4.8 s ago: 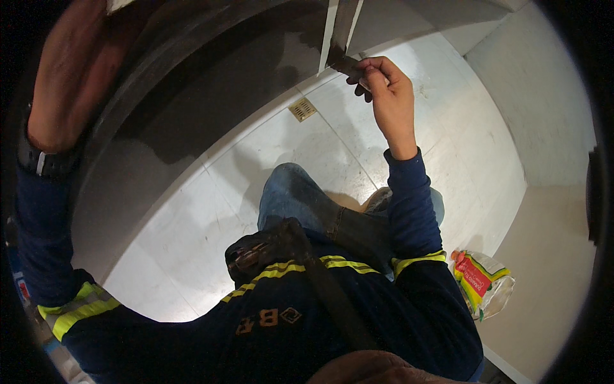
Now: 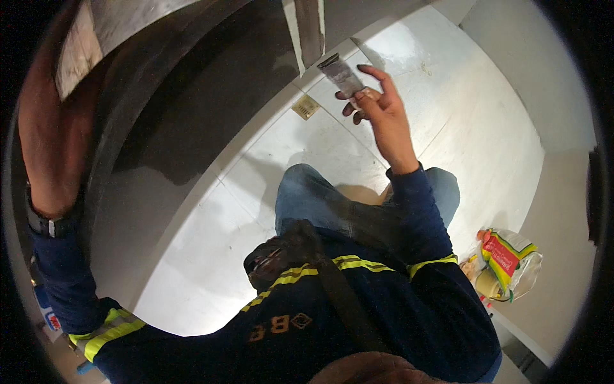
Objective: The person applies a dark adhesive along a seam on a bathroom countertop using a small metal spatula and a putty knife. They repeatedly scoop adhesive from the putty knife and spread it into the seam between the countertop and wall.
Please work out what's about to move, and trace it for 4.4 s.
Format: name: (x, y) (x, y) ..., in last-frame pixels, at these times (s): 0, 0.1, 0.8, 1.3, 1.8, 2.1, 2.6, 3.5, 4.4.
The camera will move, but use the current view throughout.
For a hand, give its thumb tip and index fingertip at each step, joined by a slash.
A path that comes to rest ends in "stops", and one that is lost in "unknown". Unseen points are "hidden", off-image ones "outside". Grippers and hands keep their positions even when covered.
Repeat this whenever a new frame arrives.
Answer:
small metal spatula: (345, 80) (334, 83) (324, 74) (320, 54) (309, 19) (302, 6) (293, 9) (328, 11) outside
wide putty knife with wooden grip: hidden (113, 21) (115, 14) (109, 16) (99, 26) (87, 28) hidden hidden hidden
right hand: (361, 90)/(356, 73) (348, 93)/(340, 85) (337, 79)/(328, 76) (333, 59)/(324, 57) (326, 25)/(311, 23) (320, 9)/(301, 7) (312, 20)/(295, 14) (316, 30)/outside (288, 34)/(286, 6)

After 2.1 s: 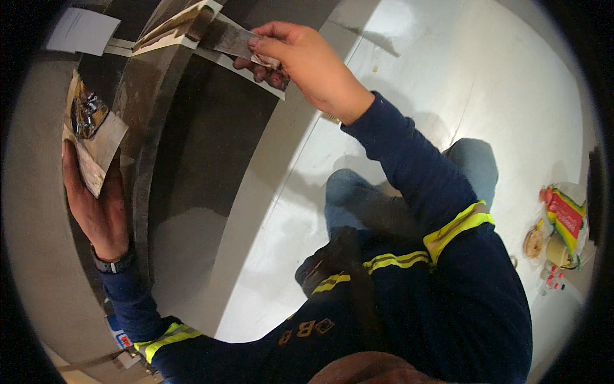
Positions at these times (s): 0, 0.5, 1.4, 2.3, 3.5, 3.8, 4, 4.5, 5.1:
small metal spatula: (242, 45) (238, 51) (252, 44) (227, 46) (207, 80) (273, 29) (260, 34) (275, 43) (298, 58)
wide putty knife with wooden grip: (94, 132) (66, 145) (58, 152) (60, 152) (91, 144) (90, 137) (92, 148) (113, 134) (112, 132)
left hand: (93, 161)/(76, 138) (81, 154)/(71, 139) (66, 169)/(58, 148) (51, 164)/(65, 144) (47, 179)/(68, 126) (64, 166)/(73, 132) (75, 174)/(72, 145) (92, 172)/(76, 145) (79, 178)/(78, 140)
right hand: (255, 41)/(244, 45) (257, 52)/(245, 52) (253, 65)/(245, 32) (237, 80)/(222, 58) (219, 92)/(188, 56) (288, 55)/(273, 26) (270, 57)/(256, 29) (288, 63)/(274, 37) (304, 79)/(291, 49)

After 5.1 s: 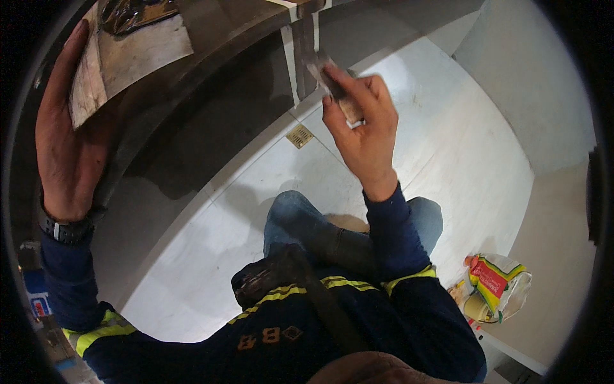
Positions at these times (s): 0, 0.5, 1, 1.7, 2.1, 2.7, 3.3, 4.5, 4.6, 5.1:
small metal spatula: (334, 86) (318, 57) (322, 108) outside outside hidden hidden hidden hidden hidden
wide putty knife with wooden grip: (123, 50) (113, 60) (104, 70) (80, 86) (97, 99) (127, 13) hidden hidden hidden hidden
right hand: (328, 105)/(333, 76) (315, 64)/(319, 30) (321, 126)/(322, 103) outside outside unknown

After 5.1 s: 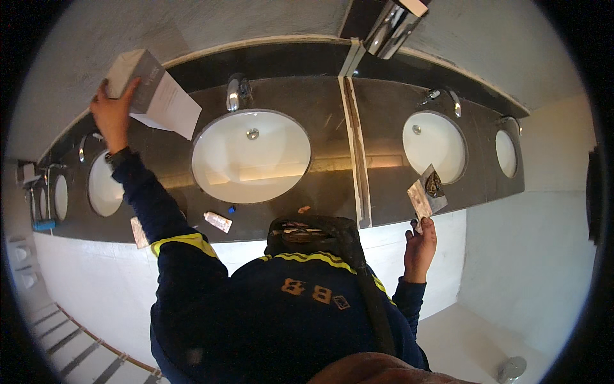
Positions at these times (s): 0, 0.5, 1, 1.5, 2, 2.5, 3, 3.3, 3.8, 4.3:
small metal spatula: hidden hidden hidden hidden (407, 205) (427, 132) (370, 99) (361, 105) (351, 92) (343, 89)
wide putty knife with wooden grip: (428, 193) (415, 179) (410, 186) (409, 188) (404, 163) (334, 129) (309, 114) (259, 112) (225, 116) (227, 113)
gray and white cardboard box: (153, 94) (155, 98) (165, 91) (157, 121) stops
left hand: (137, 80)/(106, 81) (135, 86)/(95, 86) (152, 103)/(140, 106) (222, 177)/(222, 169) (389, 188)/(394, 179) (299, 115)/(315, 108) (271, 101)/(283, 95) (227, 105)/(238, 98) (203, 107)/(213, 101) (206, 101)/(215, 98)
right hand: (426, 219)/(424, 218) (421, 210)/(419, 208) (421, 215)/(419, 214) (421, 218)/(417, 215) (414, 204)/(407, 197) (439, 142)/(426, 120) (398, 121)/(383, 99) (370, 108)/(362, 104) (352, 95)/(349, 94) (339, 87)/(346, 87)

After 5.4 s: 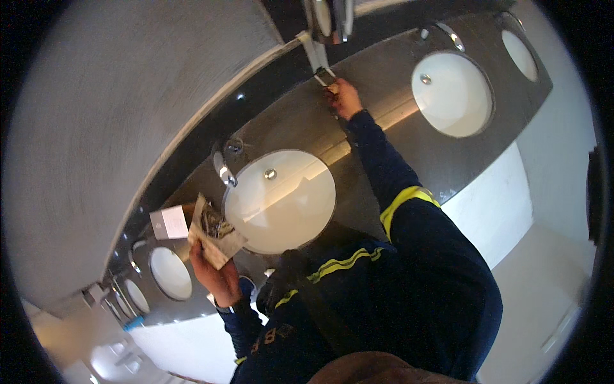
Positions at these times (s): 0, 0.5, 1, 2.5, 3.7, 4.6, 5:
small metal spatula: (327, 82) (277, 143) (320, 98) (323, 82) (328, 80) (325, 65) (329, 71)
wide putty knife with wooden grip: (214, 232) (244, 186) (232, 191) (229, 211) stops
left hand: (194, 243)/(199, 223) (213, 198)/(216, 177) (206, 205)/(209, 188) (202, 220)/(207, 203) (205, 225)/(208, 209) stops
right hand: (336, 80)/(329, 81) (318, 142)/(280, 141) (326, 112)/(319, 96) (328, 83)/(325, 81) (331, 80)/(326, 79) (329, 58)/(322, 59) (337, 69)/(330, 70)

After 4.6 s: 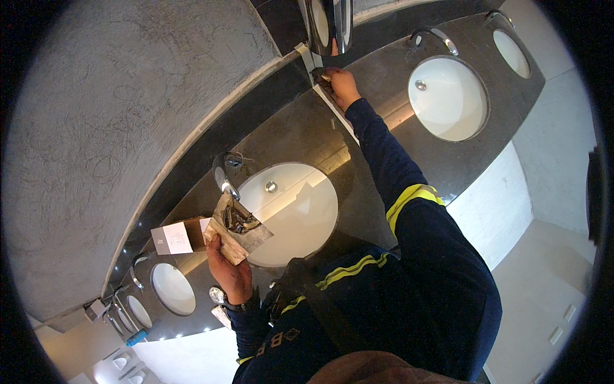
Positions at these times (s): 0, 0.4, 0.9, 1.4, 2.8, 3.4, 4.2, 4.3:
small metal spatula: (323, 77) (327, 82) (318, 82) (312, 72) (297, 146) (350, 59) (347, 55) (346, 54)
wide putty knife with wooden grip: (236, 228) (236, 229) (233, 231) (232, 232) (253, 189) (266, 185) (265, 193) (267, 193)
left hand: (213, 237)/(215, 222) (212, 239)/(214, 223) (209, 241)/(212, 225) (210, 242)/(212, 226) (233, 201)/(230, 184) (244, 194)/(245, 182) (240, 204)/(239, 192) (241, 204)/(240, 192)
right hand: (327, 70)/(320, 71) (335, 80)/(329, 81) (320, 89)/(320, 81) (300, 79)/(308, 70) (309, 143)/(299, 131) (346, 64)/(347, 60) (343, 61)/(351, 58) (343, 56)/(346, 51)

